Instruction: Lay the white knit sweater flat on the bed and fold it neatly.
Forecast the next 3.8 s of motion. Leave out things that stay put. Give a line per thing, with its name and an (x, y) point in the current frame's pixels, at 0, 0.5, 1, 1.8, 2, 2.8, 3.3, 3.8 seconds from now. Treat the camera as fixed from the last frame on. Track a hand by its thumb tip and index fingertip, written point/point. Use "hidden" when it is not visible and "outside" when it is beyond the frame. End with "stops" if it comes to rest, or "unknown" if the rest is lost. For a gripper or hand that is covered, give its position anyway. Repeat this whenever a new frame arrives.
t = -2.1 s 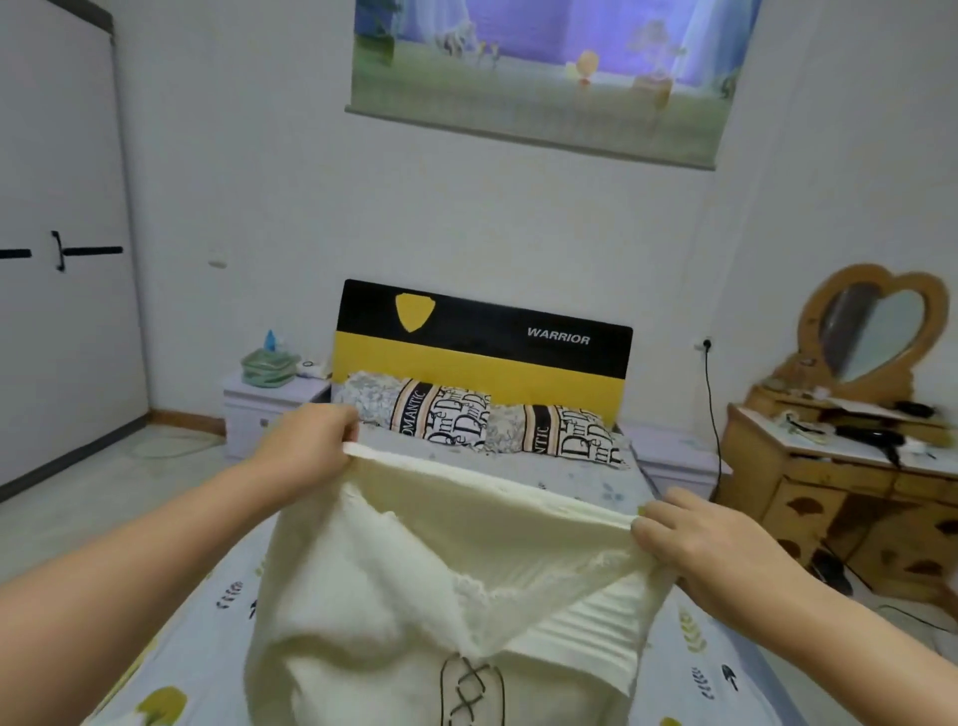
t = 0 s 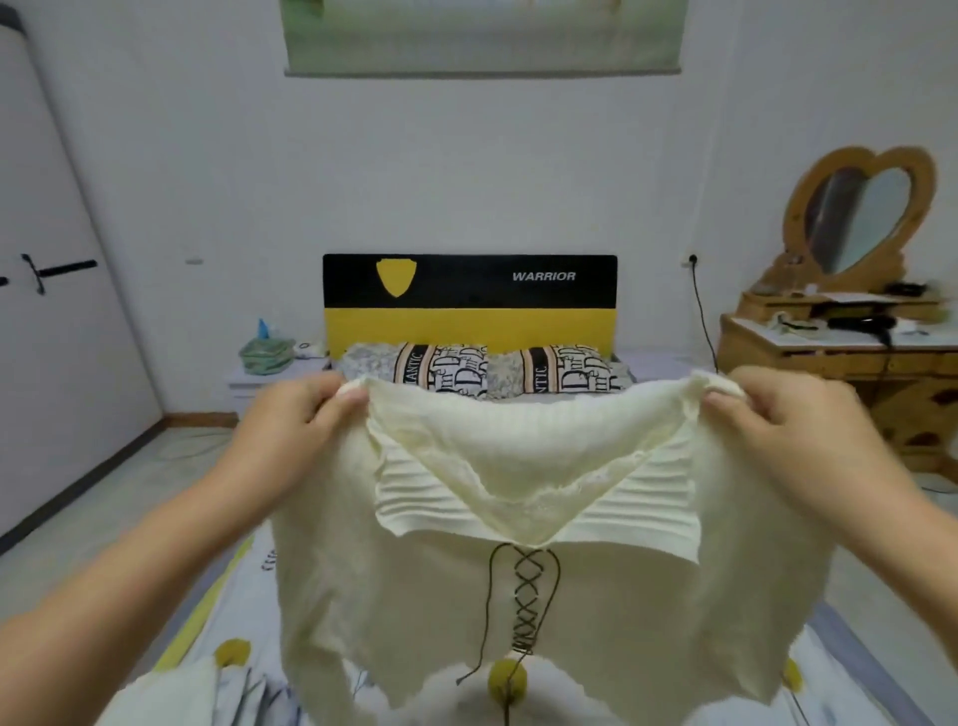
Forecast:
white lace-up knit sweater: (531, 576) (553, 583) (509, 698) outside (505, 722) (506, 715) (504, 716) outside
left hand: (361, 384)/(339, 424) (399, 333)/(366, 368) (442, 585)/(420, 602) (434, 648)/(426, 650) (393, 610)/(390, 619) (468, 608)/(469, 581) (443, 635)/(438, 623) (465, 679)/(462, 660)
right hand: (698, 394)/(718, 440) (676, 321)/(709, 348) (581, 587)/(587, 596) (568, 628)/(584, 619) (586, 606)/(598, 613) (526, 637)/(531, 613) (530, 650)/(537, 622) (500, 677)/(505, 653)

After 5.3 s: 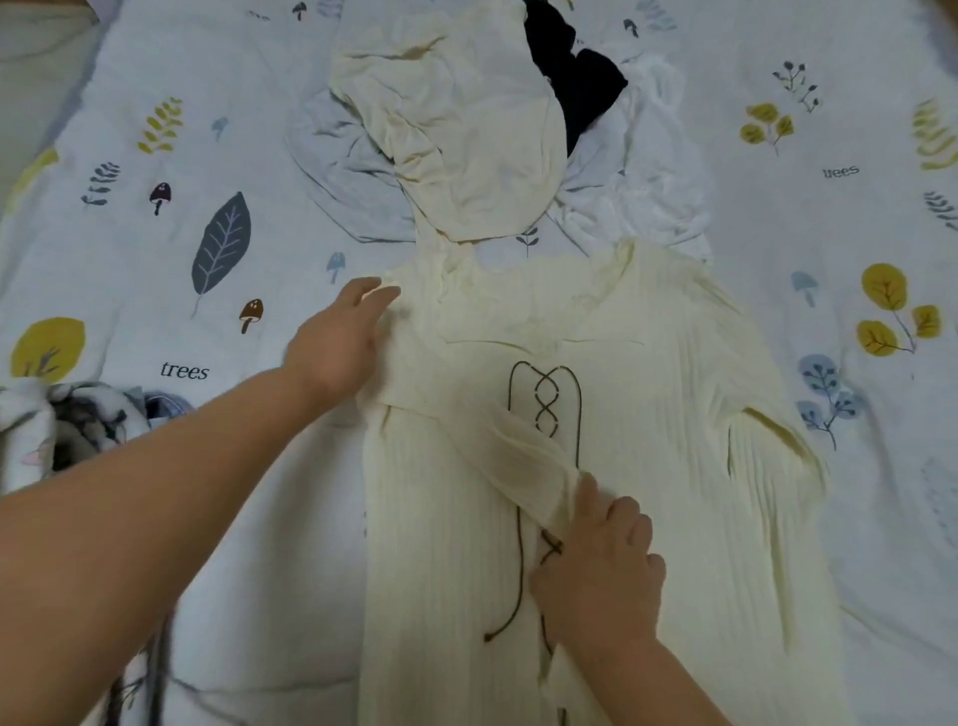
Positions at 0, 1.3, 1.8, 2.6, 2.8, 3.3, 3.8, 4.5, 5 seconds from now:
white lace-up knit sweater: (542, 501) (561, 497) (569, 504) (573, 515) (579, 515) (547, 510) (605, 518) (550, 505) (543, 511)
left hand: (360, 332)/(391, 285) (461, 324)/(478, 294) (536, 467)/(537, 448) (524, 467)/(509, 469) (547, 489)/(541, 462) (648, 487)/(642, 419) (751, 419)/(770, 455) (629, 474)/(562, 452) (469, 466)/(478, 485)
right hand: (536, 537)/(589, 463) (697, 532)/(696, 542) (702, 549)/(691, 507) (719, 520)/(716, 534) (709, 524)/(734, 488) (781, 505)/(824, 465) (854, 499)/(868, 486) (759, 547)/(746, 543) (571, 610)/(557, 582)

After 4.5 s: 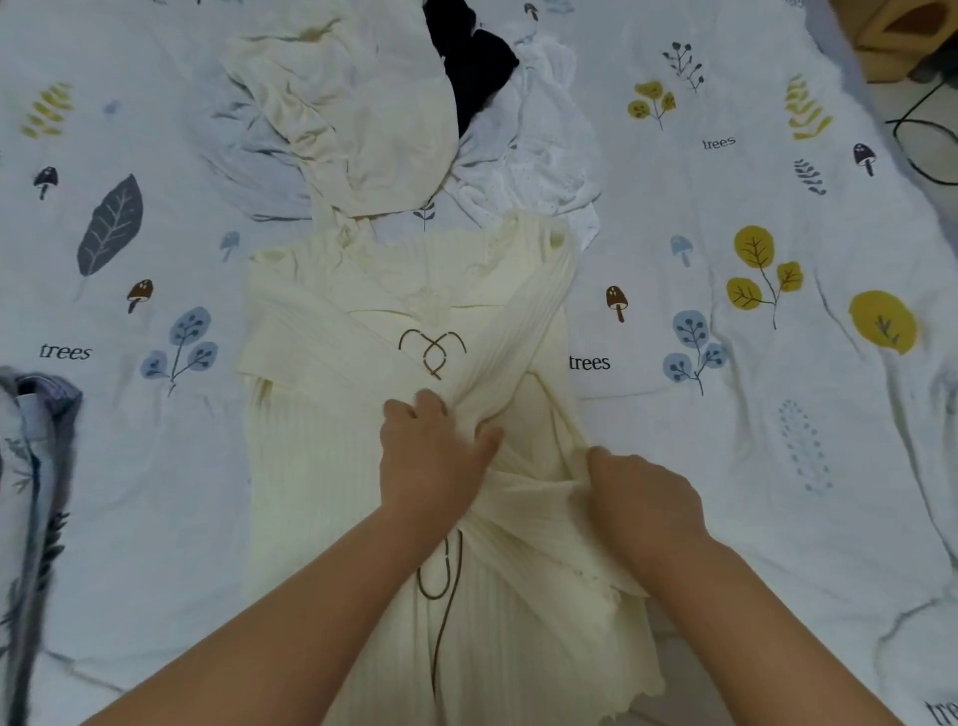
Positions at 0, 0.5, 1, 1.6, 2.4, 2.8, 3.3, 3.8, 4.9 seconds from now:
white lace-up knit sweater: (419, 457) (405, 460) (418, 451) (407, 433) (402, 445) (394, 462) (410, 465) (420, 471) (423, 473)
left hand: (496, 423)/(438, 408) (346, 426)/(352, 443) (363, 460)/(383, 448) (344, 455)/(367, 457) (322, 491)/(342, 490) (304, 518)/(299, 532) (279, 555)/(295, 540) (342, 594)/(345, 532) outside/(268, 663)
right hand: (609, 481)/(596, 478) (407, 541)/(405, 520) (518, 289)/(503, 267) (496, 269)/(505, 237) (364, 530)/(392, 512) (301, 572)/(327, 590) (489, 339)/(489, 356) (409, 433)/(429, 375) (661, 668)/(586, 592)

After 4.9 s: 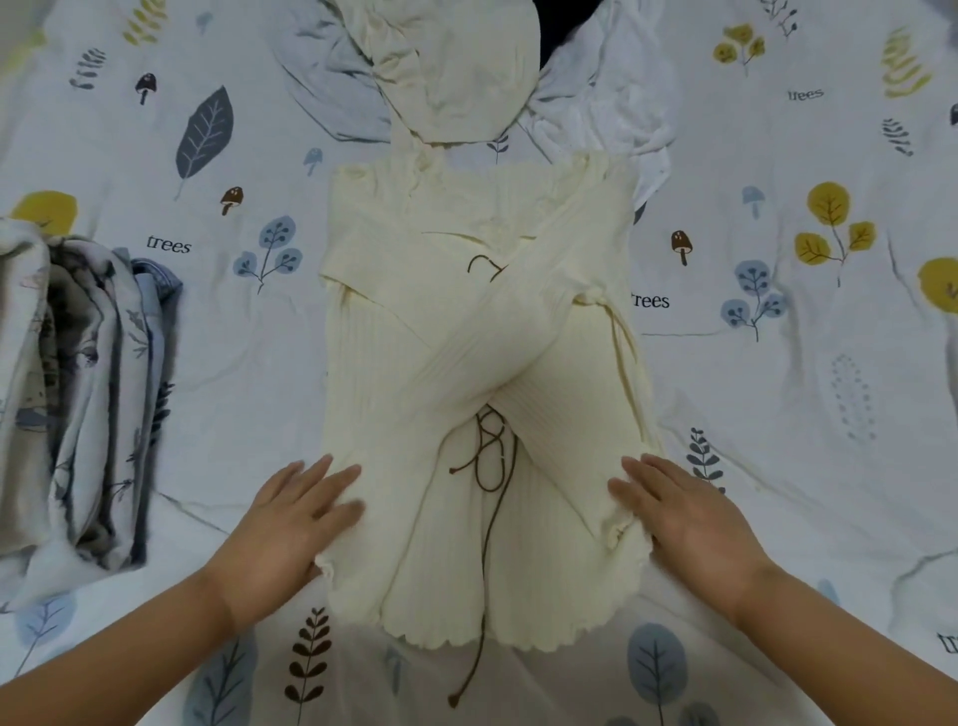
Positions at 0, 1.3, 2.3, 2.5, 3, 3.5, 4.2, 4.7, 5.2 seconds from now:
white lace-up knit sweater: (488, 382) (500, 240) (474, 353) (475, 350) (478, 338) (485, 341) (480, 353) (402, 327) (392, 350)
left hand: (274, 606)/(343, 525) (316, 163)/(323, 140) (315, 319)/(300, 318) (330, 274)/(322, 273) (406, 279)/(379, 238) (468, 335)/(442, 304) (470, 393)/(458, 345) (373, 299)/(399, 296) (377, 321)/(345, 293)
right hand: (692, 571)/(629, 501) (642, 177)/(641, 165) (613, 345)/(633, 338) (615, 293)/(620, 303) (529, 295)/(566, 249) (501, 332)/(534, 295) (617, 380)/(647, 380) (434, 326)/(463, 270) (414, 382)/(428, 325)

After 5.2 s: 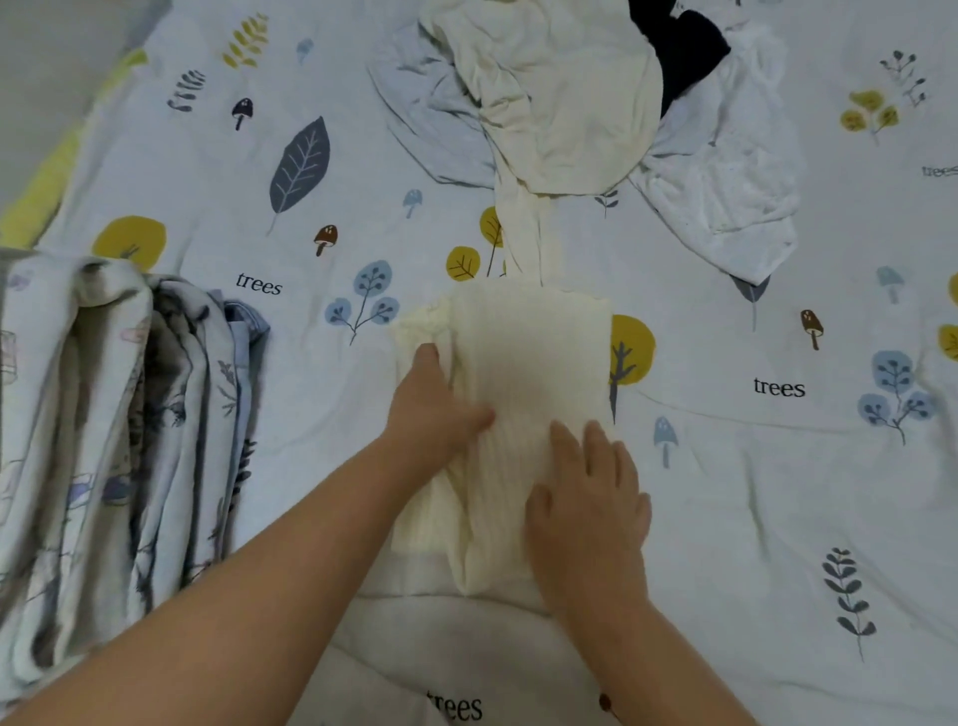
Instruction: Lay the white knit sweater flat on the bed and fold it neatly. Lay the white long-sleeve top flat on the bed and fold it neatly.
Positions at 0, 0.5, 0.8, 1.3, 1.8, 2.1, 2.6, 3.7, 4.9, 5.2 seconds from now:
white lace-up knit sweater: (512, 434) (498, 417) (493, 420) (498, 421) (502, 436) (505, 413) outside outside outside outside
left hand: (497, 399)/(458, 361) (475, 392)/(435, 325) (475, 432)/(458, 365) (471, 421)/(407, 404) (475, 438)/(434, 394) (456, 460)/(364, 357) unknown
right hand: (542, 478)/(555, 410) (539, 417)/(555, 364) (495, 460)/(535, 411) (528, 437)/(563, 425) (532, 461)/(575, 420) (587, 468)/(676, 388) unknown

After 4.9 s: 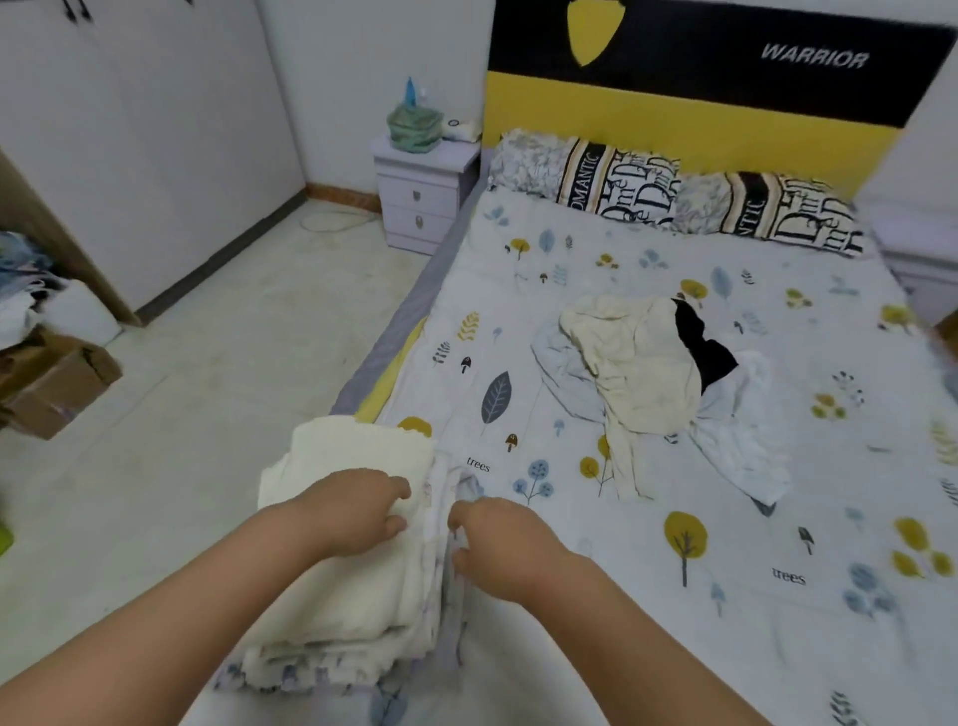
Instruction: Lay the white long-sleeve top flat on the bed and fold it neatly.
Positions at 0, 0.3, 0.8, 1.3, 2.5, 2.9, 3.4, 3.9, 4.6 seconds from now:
white long-sleeve buttoned top: (636, 367) (636, 367) (636, 367) (636, 367) (671, 369) (725, 374) (863, 335) outside (919, 433)
left hand: (410, 510)/(416, 478) (565, 511)/(559, 481) (722, 499)/(702, 480) (645, 436)/(642, 428) (652, 367)/(654, 376) (749, 223)/(757, 238) (886, 131)/(955, 77) (833, 108)/(920, 92) outside/(933, 106)
right hand: (461, 541)/(457, 519) (644, 559)/(631, 526) (826, 526)/(801, 506) (737, 453)/(719, 435) (706, 397)/(720, 405) (850, 282)/(859, 290) outside outside outside

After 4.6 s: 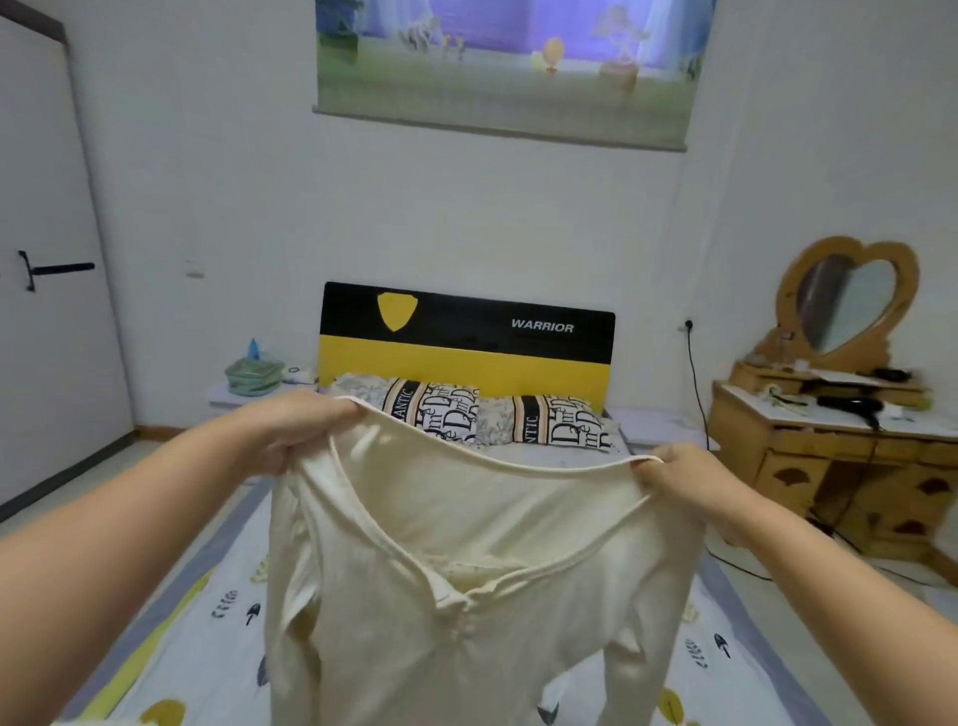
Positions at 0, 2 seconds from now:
white long-sleeve buttoned top: (467, 614) outside
left hand: (363, 420)/(357, 434) (318, 383)/(287, 419)
right hand: (636, 466)/(653, 484) (671, 436)/(689, 470)

